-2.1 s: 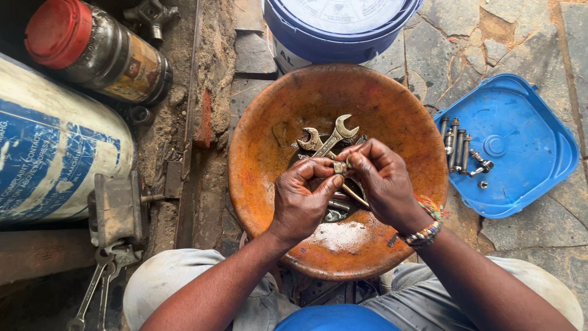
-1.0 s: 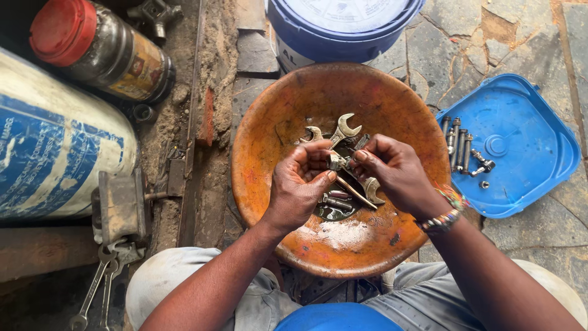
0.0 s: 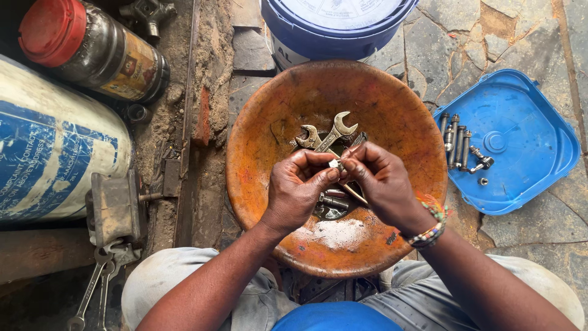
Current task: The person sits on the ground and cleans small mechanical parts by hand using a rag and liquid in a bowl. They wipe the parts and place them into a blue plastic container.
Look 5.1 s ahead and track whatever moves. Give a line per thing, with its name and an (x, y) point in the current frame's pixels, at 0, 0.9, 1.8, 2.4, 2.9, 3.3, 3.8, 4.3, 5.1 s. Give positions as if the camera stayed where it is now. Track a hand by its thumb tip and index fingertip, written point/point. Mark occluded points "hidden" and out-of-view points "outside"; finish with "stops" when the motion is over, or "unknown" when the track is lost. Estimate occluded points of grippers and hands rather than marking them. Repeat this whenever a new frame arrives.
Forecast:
small metal hex nut: (335, 165) (339, 165) (305, 148) (312, 154) (309, 155) (319, 168) (321, 162) stops
small dark oily rag: (357, 141) hidden hidden hidden (326, 177) (333, 162) (337, 164) (373, 154) (373, 169)
left hand: (334, 172)/(334, 159) (338, 174)/(337, 162) (312, 152)/(309, 143) (317, 166)/(316, 149) (315, 167)/(312, 149) (329, 172)/(327, 165) (334, 181)/(337, 184) (325, 160)/(322, 158) (315, 155)/(311, 145)
right hand: (346, 163)/(347, 169) (349, 151)/(353, 160) (345, 181)/(340, 167) (335, 196)/(316, 178) (340, 185)/(324, 170) (336, 165)/(327, 159) (327, 164)/(320, 158) (361, 152)/(361, 145) (358, 168)/(353, 150)

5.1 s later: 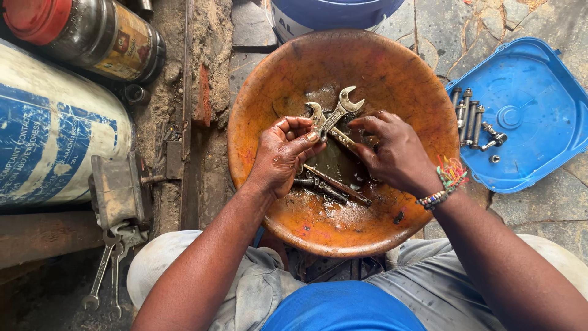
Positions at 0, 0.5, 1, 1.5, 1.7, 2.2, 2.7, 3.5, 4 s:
small metal hex nut: (321, 136) (320, 138) (320, 139) (319, 141) (320, 136) (304, 129) (315, 133) (335, 139) (332, 145)
small dark oily rag: (369, 140) (362, 129) stops
steel bolt: (307, 182) (307, 182) (320, 151) (335, 143) (337, 140) (341, 139) (342, 141) (344, 145) (344, 147)
left hand: (314, 133)/(310, 123) (305, 126)/(304, 121) (305, 127)/(306, 123) (319, 140)/(321, 134) (321, 144)/(320, 132) (303, 123)/(309, 133) (319, 131)/(319, 137) (329, 140)/(327, 135) (333, 142)/(332, 138)
right hand: (359, 146)/(353, 126) (313, 183)/(308, 170) (330, 159)/(328, 152) (338, 151)/(337, 140) (339, 145)/(337, 139) (358, 145)/(355, 139) (330, 158)/(330, 136) (338, 155)/(334, 135) (336, 156)/(336, 137)

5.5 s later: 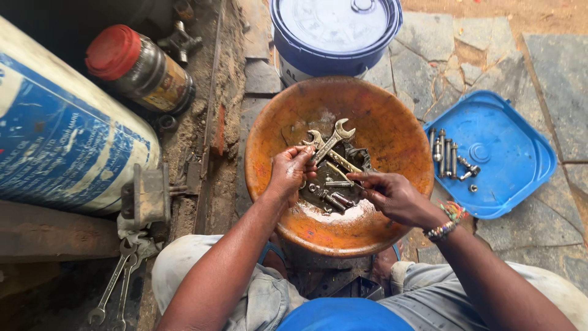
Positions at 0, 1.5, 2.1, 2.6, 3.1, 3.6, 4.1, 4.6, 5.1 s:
small metal hex nut: hidden (310, 161) (312, 157) (303, 163) (312, 159) (307, 155) (307, 167) (324, 146) (319, 147)
steel bolt: hidden (318, 165) (321, 160) (313, 168) (320, 163) (316, 159) (317, 170) (330, 154) (329, 152)
left hand: (311, 149)/(313, 152) (283, 134)/(302, 140) (279, 135)/(308, 141) (275, 133)/(298, 138) (278, 137)/(303, 142) (270, 128)/(295, 134) (271, 132)/(307, 131) (304, 137)/(318, 133) (322, 150)/(323, 143)
right hand: (367, 194)/(351, 180) (337, 186)/(319, 177) (335, 183)/(319, 173) (331, 188)/(315, 172) (340, 183)/(321, 168) (330, 177)/(321, 169) (337, 181)/(322, 166) (349, 172)/(334, 158) (339, 182)/(337, 152)

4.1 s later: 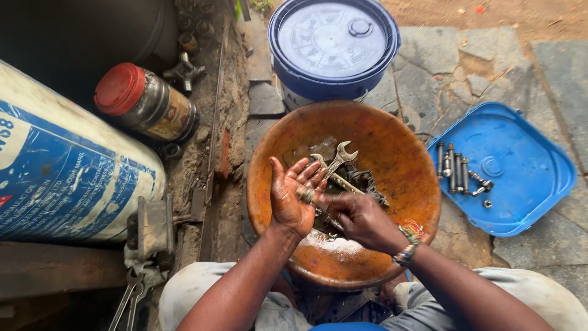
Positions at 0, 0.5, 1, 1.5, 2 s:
small metal hex nut: (306, 195) (321, 174) (317, 175) (320, 180) (323, 186)
steel bolt: (316, 198) (329, 181) (327, 180) (336, 176) hidden
left hand: (268, 163)/(305, 159) (301, 167)/(315, 162) (320, 177)/(321, 170) (303, 163)/(300, 186) (315, 172)/(327, 190)
right hand: (336, 209)/(320, 194) (348, 199)/(332, 185) (338, 211)/(334, 180) (357, 193)/(352, 178) (336, 203)/(335, 182)

